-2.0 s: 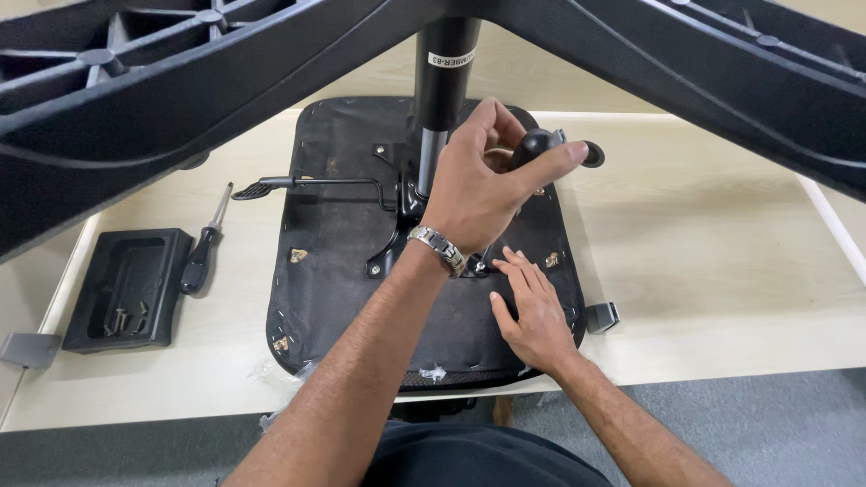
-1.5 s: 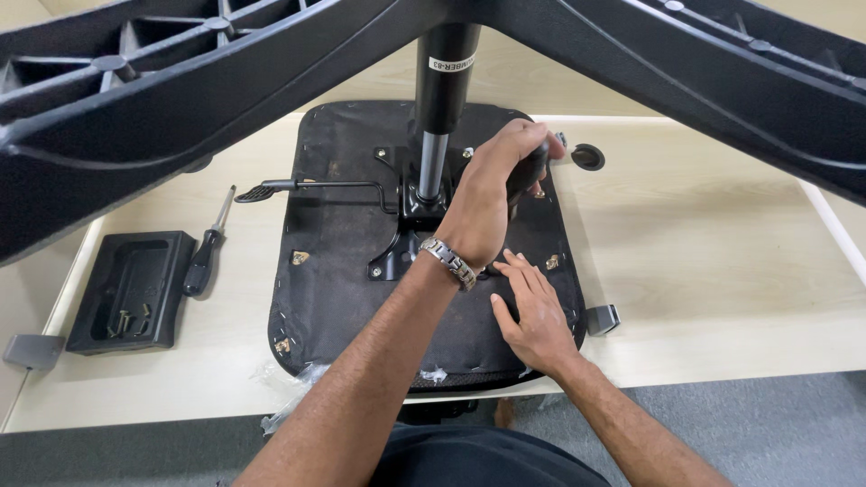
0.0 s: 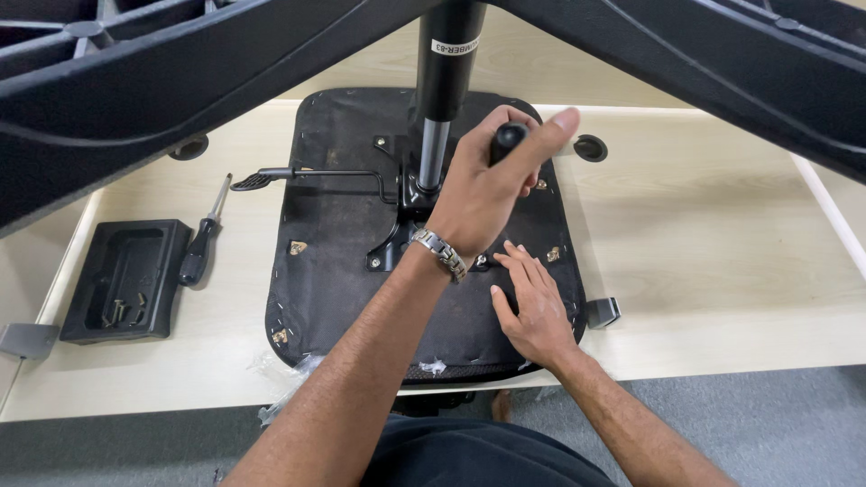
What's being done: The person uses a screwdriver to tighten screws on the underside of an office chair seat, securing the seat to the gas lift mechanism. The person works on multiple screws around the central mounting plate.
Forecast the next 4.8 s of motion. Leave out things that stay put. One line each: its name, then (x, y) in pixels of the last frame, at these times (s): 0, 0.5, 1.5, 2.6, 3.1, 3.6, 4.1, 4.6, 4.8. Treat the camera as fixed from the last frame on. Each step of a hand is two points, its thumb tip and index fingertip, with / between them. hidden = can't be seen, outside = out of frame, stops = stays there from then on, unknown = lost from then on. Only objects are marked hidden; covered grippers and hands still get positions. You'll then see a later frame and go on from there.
large black-handled screwdriver: (502, 154) (513, 185) (522, 187) (506, 153) (515, 184) (506, 185) (504, 154) (521, 183) (517, 167)
left hand: (554, 123)/(547, 153) (566, 141)/(521, 145) (583, 154)/(537, 149) (586, 136)/(542, 150) (577, 140)/(533, 145) (550, 110)/(552, 136) (571, 129)/(529, 138) (587, 164)/(540, 144) (597, 158)/(537, 153)

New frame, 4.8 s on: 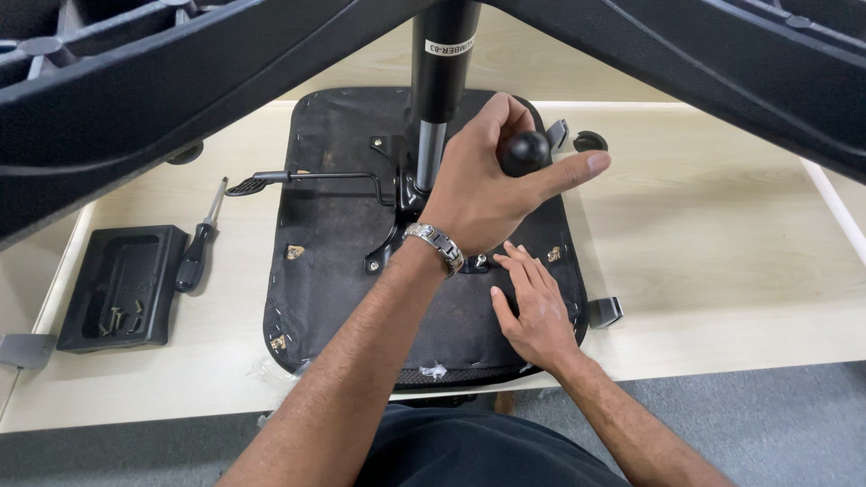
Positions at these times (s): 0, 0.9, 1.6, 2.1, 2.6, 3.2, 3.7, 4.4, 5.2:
large black-handled screwdriver: (516, 170) (514, 173) (574, 208) (592, 219) (594, 223) (602, 223) (601, 223) (600, 223) (587, 214)
left hand: (597, 160)/(536, 155) (578, 161)/(525, 156) (571, 209)/(547, 190) (481, 272)/(480, 252) (485, 267)/(473, 260) (481, 267)/(473, 263) (491, 258)/(470, 270) (488, 260)/(472, 261) (462, 250)/(455, 255)
right hand: (496, 293)/(500, 259) (497, 293)/(500, 259) (540, 209)/(555, 180) (592, 193)/(594, 202) (602, 196)/(601, 208) (610, 198)/(609, 208) (608, 197)/(608, 205) (605, 196)/(608, 202) (584, 193)/(592, 195)

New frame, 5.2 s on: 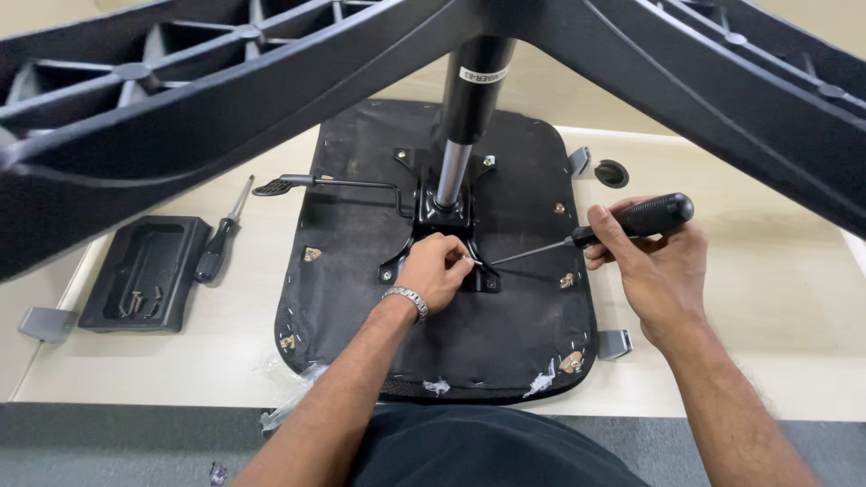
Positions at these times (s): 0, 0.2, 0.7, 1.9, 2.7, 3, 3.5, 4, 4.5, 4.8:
large black-handled screwdriver: (595, 233) (579, 226) (512, 209) (353, 200) (461, 276) (482, 278) (492, 262) (484, 246) (447, 231) (433, 217)
small silver screw: (476, 264) (448, 259) (388, 258) (298, 270) (173, 301) (169, 298) (166, 288) stops
left hand: (471, 259)/(463, 263) (441, 257)/(436, 258) (380, 254)/(377, 255) (299, 273)/(297, 266) (189, 298)/(176, 296) (185, 297)/(169, 293) (316, 287)/(290, 270) (361, 294)/(303, 255) (344, 271)/(305, 267) (342, 270)/(305, 267)
right hand: (594, 212)/(602, 215) (575, 206)/(581, 210) (455, 188)/(474, 199) (312, 96)/(342, 158) (429, 210)/(435, 254) (456, 213)/(459, 257) (484, 229)/(487, 222) (460, 253)/(475, 244) (420, 247)/(442, 224) (405, 221)/(436, 197)

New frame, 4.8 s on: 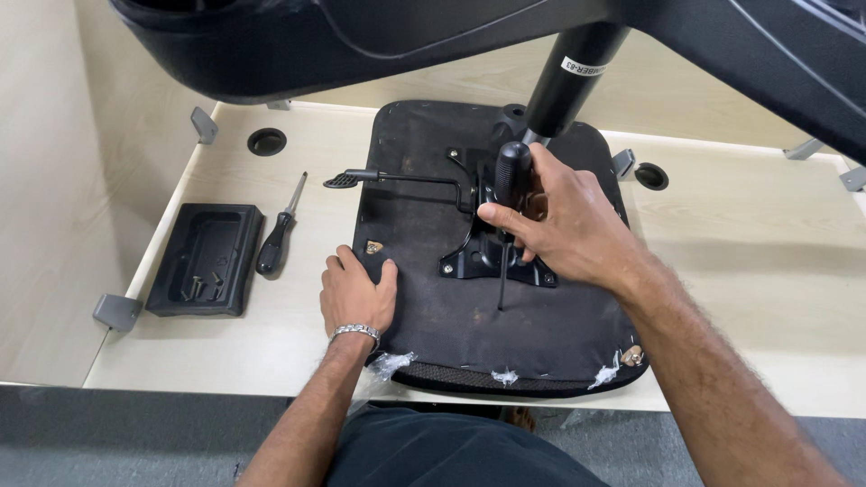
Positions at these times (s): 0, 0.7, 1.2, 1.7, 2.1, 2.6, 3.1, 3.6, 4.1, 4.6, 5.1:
large black-handled screwdriver: (507, 212) (528, 214) (500, 207) (487, 199) (486, 195) (477, 193) (460, 181) (460, 185) (481, 192) stops
right hand: (482, 214)/(509, 192) (525, 210)/(535, 156) (489, 211)/(512, 160) (482, 197)/(503, 149) (481, 193)/(499, 147) (473, 195)/(483, 149) (444, 153)/(451, 125) (428, 170)/(476, 148) (450, 168)/(485, 148) (480, 169)/(492, 144) (457, 174)/(501, 161)

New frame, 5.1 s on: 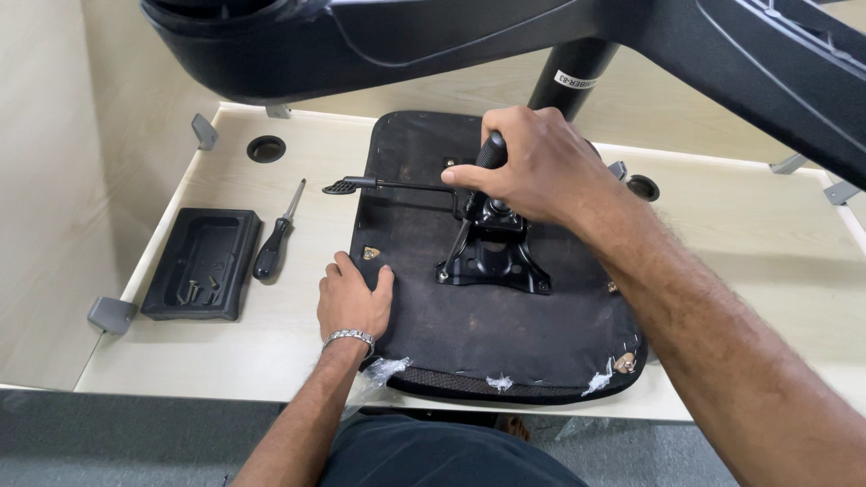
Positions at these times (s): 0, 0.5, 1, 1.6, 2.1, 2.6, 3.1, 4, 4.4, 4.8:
large black-handled screwdriver: (478, 193) (469, 200) (473, 199) (428, 194) (437, 188) (442, 185) (452, 198) (462, 197) (481, 199) (471, 190)
right hand: (450, 181)/(494, 169) (458, 187)/(479, 165) (453, 167)/(488, 142) (410, 184)/(404, 151) (423, 176)/(424, 147) (428, 171)/(431, 142) (414, 136)/(435, 184) (425, 146)/(437, 180) (471, 159)/(496, 158) (473, 172)/(461, 168)

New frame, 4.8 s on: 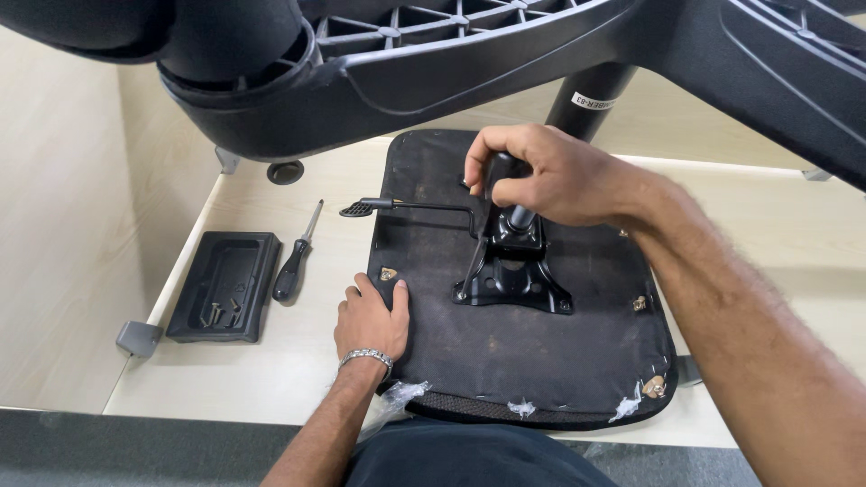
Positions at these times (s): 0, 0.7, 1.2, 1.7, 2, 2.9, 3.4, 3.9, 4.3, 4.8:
large black-handled screwdriver: (489, 214) (500, 231) (486, 221) (496, 212) (510, 217) (495, 226) (483, 223) (471, 211) (489, 222) (483, 216)
left hand: (403, 285)/(365, 287) (403, 286)/(366, 288) (402, 287)/(364, 287) (402, 284)/(366, 287) (400, 284)/(364, 286) (402, 285)/(365, 289) (400, 286)/(364, 289) (399, 284)/(362, 287) (394, 282)/(367, 297) (424, 294)/(410, 270)
right hand: (489, 196)/(478, 192) (475, 213)/(532, 213) (500, 225)/(469, 206) (485, 177)/(499, 137) (523, 191)/(510, 153) (486, 192)/(520, 187) (475, 227)/(481, 220) (472, 203)/(466, 150) (460, 218)/(470, 212) (468, 194)/(488, 166)

